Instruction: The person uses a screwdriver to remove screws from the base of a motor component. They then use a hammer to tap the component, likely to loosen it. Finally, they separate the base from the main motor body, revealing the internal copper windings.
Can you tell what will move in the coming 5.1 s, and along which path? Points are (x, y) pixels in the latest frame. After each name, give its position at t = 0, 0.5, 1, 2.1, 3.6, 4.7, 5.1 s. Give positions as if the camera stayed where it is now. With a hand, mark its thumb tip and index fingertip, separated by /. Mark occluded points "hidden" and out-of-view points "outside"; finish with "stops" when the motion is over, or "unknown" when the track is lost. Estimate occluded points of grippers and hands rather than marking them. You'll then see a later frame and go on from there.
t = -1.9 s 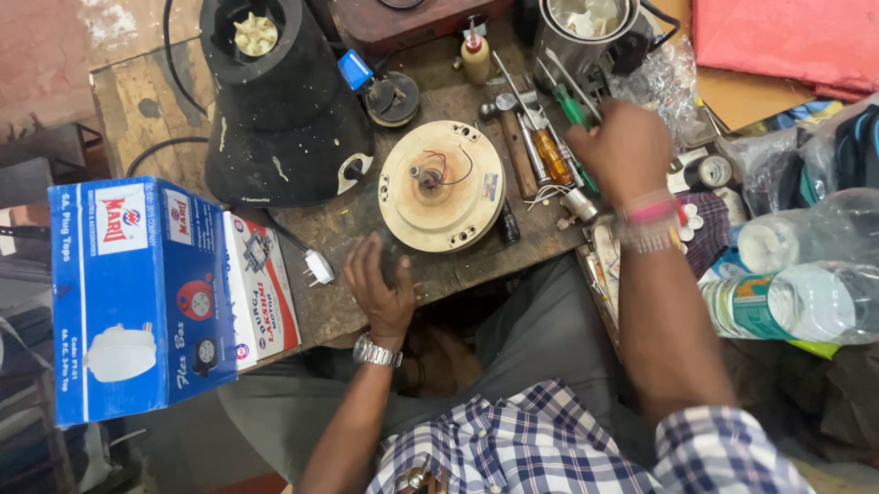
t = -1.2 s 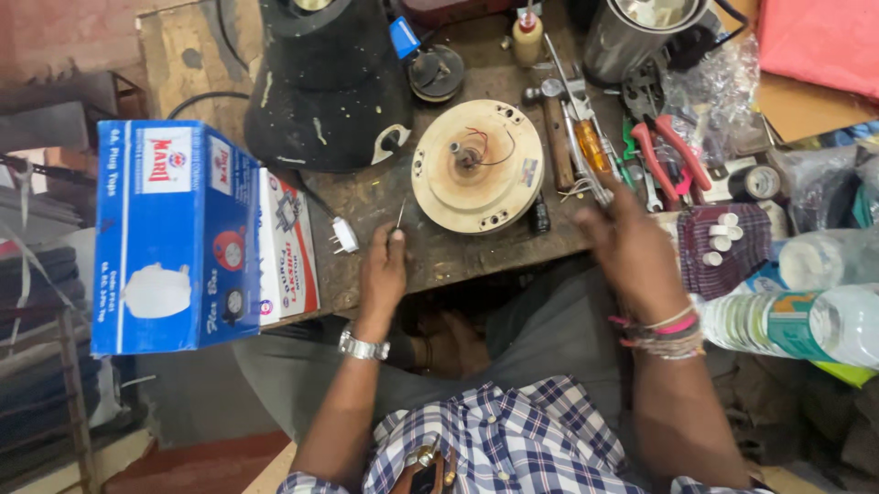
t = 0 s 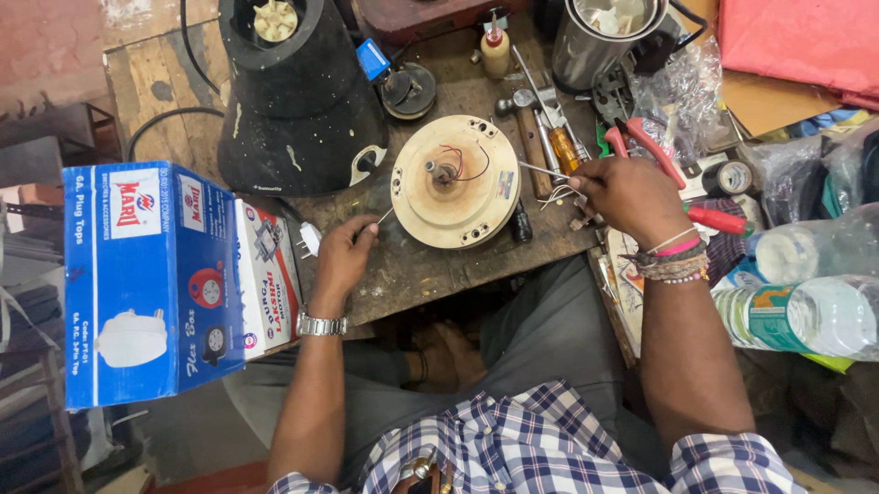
cream round fan motor: (455, 181) (461, 167) (478, 163) (454, 148) (458, 181) (450, 182) (450, 182)
long screwdriver with red and green handle: (635, 195) (643, 163) (661, 168) (627, 152) (636, 167) (641, 215) (520, 331)
small dark-handled screwdriver: (368, 228) (366, 208) (393, 211) (367, 171) (379, 222) (371, 194) (368, 199)
left hand: (374, 225)/(376, 218) (378, 209)/(376, 204) (403, 206)/(400, 204) (375, 170)/(375, 166) (390, 222)/(395, 212) (376, 192)/(379, 187) (376, 198)/(381, 186)
right hand: (571, 181)/(576, 183) (562, 142)/(570, 149) (585, 156)/(586, 151) (574, 152)/(573, 156) (546, 167)/(541, 156) (595, 178)/(575, 171) (523, 362)/(508, 333)

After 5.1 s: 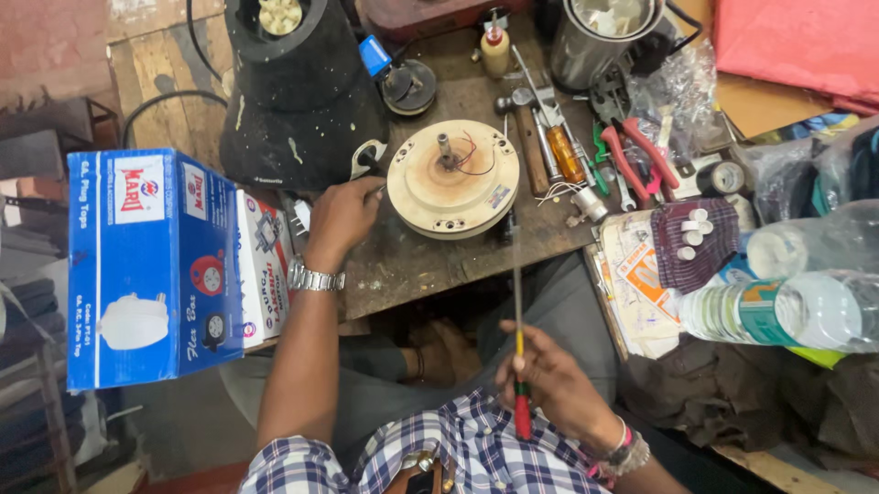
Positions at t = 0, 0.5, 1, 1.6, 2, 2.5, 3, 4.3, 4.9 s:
long screwdriver with red and green handle: (519, 327) (566, 292) (574, 282) (597, 269) (634, 196) (629, 176) (632, 167) (633, 239) (625, 243)
small dark-handled screwdriver: (371, 195) (360, 202) (362, 189) (398, 167) (380, 200) (382, 229) (378, 224) (420, 268) (400, 267)
left hand: (379, 194)/(384, 182) (370, 203)/(374, 190) (373, 186)/(373, 177) (428, 173)/(406, 155) (397, 193)/(389, 196) (392, 229)/(392, 226) (389, 221)/(389, 214) (426, 265)/(427, 261) (405, 265)/(403, 260)
right hand: (521, 357)/(507, 328) (571, 308)/(565, 277) (580, 302)/(574, 272) (590, 274)/(569, 248) (594, 198)/(575, 188) (590, 172)/(573, 161) (572, 164)/(577, 159) (543, 228)/(547, 222) (531, 240)/(533, 231)

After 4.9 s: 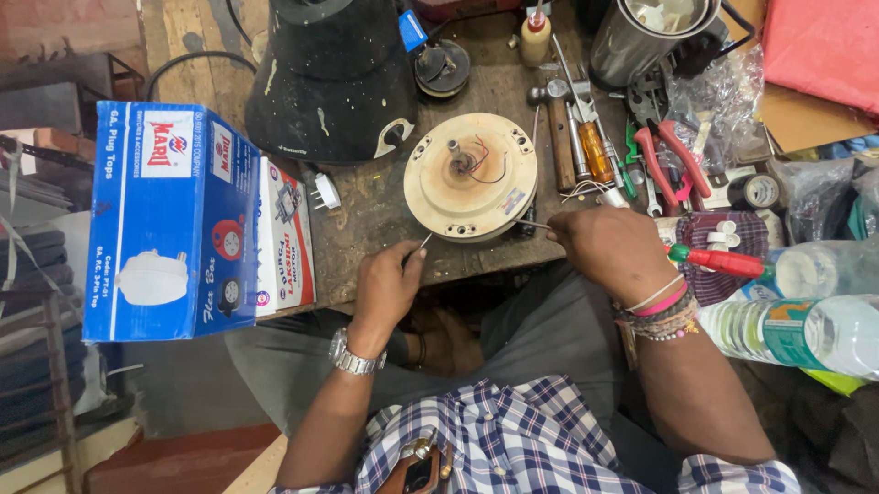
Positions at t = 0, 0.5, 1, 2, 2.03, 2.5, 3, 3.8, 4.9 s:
cream round fan motor: (470, 177) (476, 173) (472, 151) (462, 166) (462, 166) (464, 165) (467, 152) (468, 158) (467, 161)
long screwdriver with red and green handle: (648, 248) (656, 245) (653, 165) (638, 216) (638, 216) (639, 211) (672, 161) (647, 171) (640, 157)
small dark-handled screwdriver: (415, 252) hidden hidden (385, 195) (384, 194) (377, 180) (395, 162) (383, 186) (384, 169)
left hand: (421, 252)/(419, 246) (441, 233)/(440, 239) (441, 187)/(442, 188) (396, 194)/(395, 183) (395, 192)/(394, 181) (392, 182)/(394, 175) (395, 172)/(404, 162) (397, 191)/(390, 189) (390, 173)/(383, 180)
right hand: (551, 237)/(554, 228) (558, 225)/(565, 224) (554, 174)/(558, 173) (565, 197)/(569, 191) (566, 197)/(569, 190) (569, 200)/(567, 195) (582, 163)/(581, 165) (571, 166)/(573, 173) (573, 159)/(588, 172)

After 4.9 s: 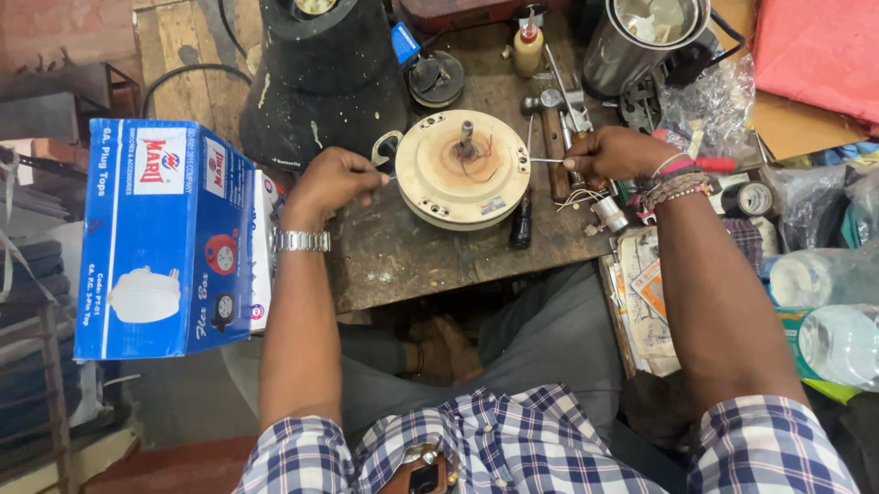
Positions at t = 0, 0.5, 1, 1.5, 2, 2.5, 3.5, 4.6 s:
long screwdriver with red and green handle: (635, 163) (640, 167) (648, 160) (648, 150) (650, 125) (658, 112) (645, 78) (643, 109)
left hand: (383, 182)/(377, 190) (386, 175)/(382, 178) (383, 172)/(380, 175) (386, 173)/(382, 177) (395, 180)/(384, 190) (389, 175)/(377, 182) (385, 165)/(373, 171) (383, 186)/(372, 174)
right hand: (567, 166)/(583, 179) (559, 170)/(561, 176) (561, 176)/(560, 174) (553, 164)/(553, 156) (557, 149)/(557, 143) (552, 161)/(568, 152) (551, 142)/(567, 130) (592, 90)/(590, 92)

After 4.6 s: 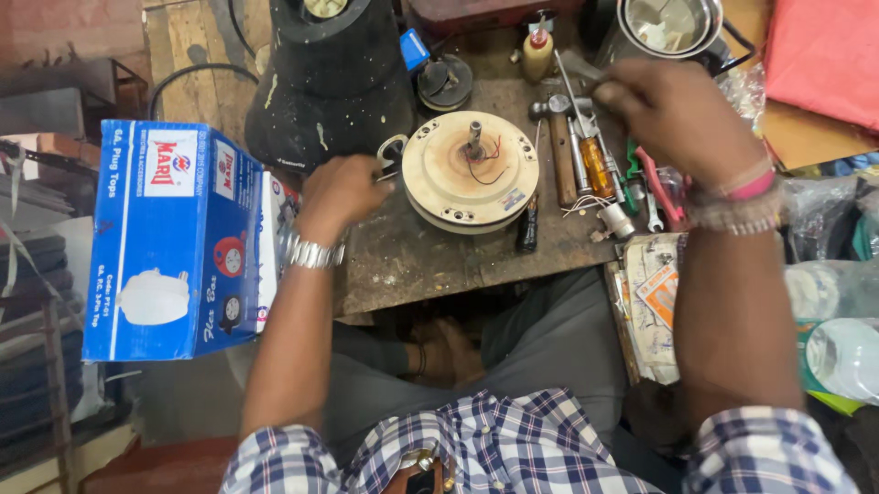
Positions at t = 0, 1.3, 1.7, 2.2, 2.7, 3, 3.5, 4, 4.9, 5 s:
long screwdriver with red and green handle: (659, 117) (663, 163) (657, 157) (655, 136) (649, 95) (655, 107) (651, 90) (699, 116) (570, 170) (551, 170)
small dark-handled screwdriver: (380, 176) (376, 186) (380, 175) (390, 161) (387, 159) (386, 158) hidden hidden (557, 184) (559, 191)
left hand: (391, 188)/(380, 175) (377, 180)/(376, 186) (379, 168)/(376, 177) (395, 168)/(384, 170) (398, 169)/(373, 170) (391, 165)/(374, 168) (403, 168)/(391, 155) (385, 177)/(365, 181) (564, 226)/(545, 177) (563, 227)/(543, 178)
right hand: (607, 96)/(606, 98) (630, 166)/(628, 161) (621, 162)/(626, 161) (592, 154)/(589, 155) (581, 131)/(587, 125) (580, 145)/(594, 131) (582, 120)/(586, 115) (623, 131)/(614, 112) (586, 149)/(599, 124) (591, 157)/(601, 135)

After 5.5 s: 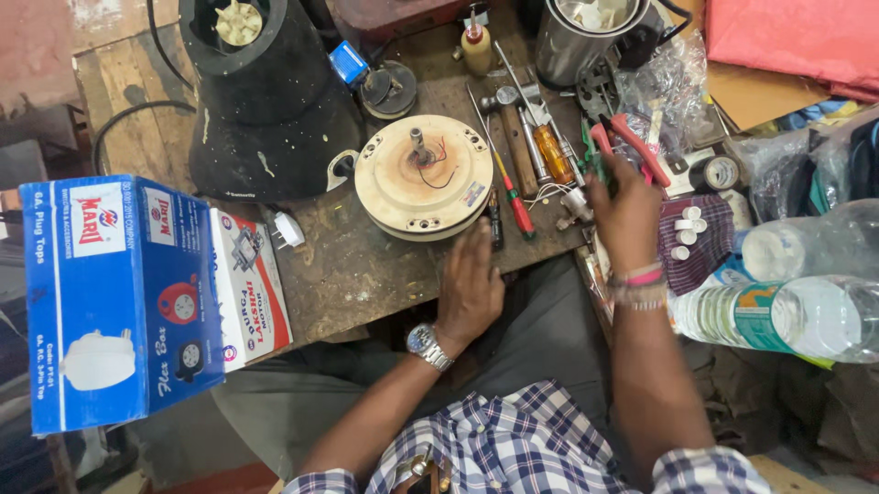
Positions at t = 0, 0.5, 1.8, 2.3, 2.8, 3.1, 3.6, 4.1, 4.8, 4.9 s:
cream round fan motor: (423, 177) (423, 177) (424, 206) (419, 213) (410, 216) (408, 219) (407, 216) (402, 216) (400, 223) (400, 223)
small dark-handled screwdriver: (492, 213) (507, 199) (503, 207) stops
red-handled pliers: (615, 132) (615, 132) (615, 132) (615, 132) (615, 132) (603, 141) (596, 136) (596, 235) (458, 297) (451, 296)
left hand: (499, 270)/(488, 224) (515, 278)/(515, 226) (396, 244)/(358, 211) (444, 218)/(425, 201) (397, 235)/(395, 226) (400, 250)/(399, 239) (409, 249)/(406, 240) (394, 258)/(393, 251) (385, 282)/(380, 277) (385, 284)/(380, 278)
right hand: (591, 177)/(606, 156) (535, 277)/(536, 262) (493, 296)/(487, 287) (493, 296)/(485, 287) (506, 297)/(500, 284) (616, 183)/(627, 156) (603, 178)/(633, 141) (590, 267)/(589, 249) (495, 327)/(498, 310) (492, 324)/(489, 300)

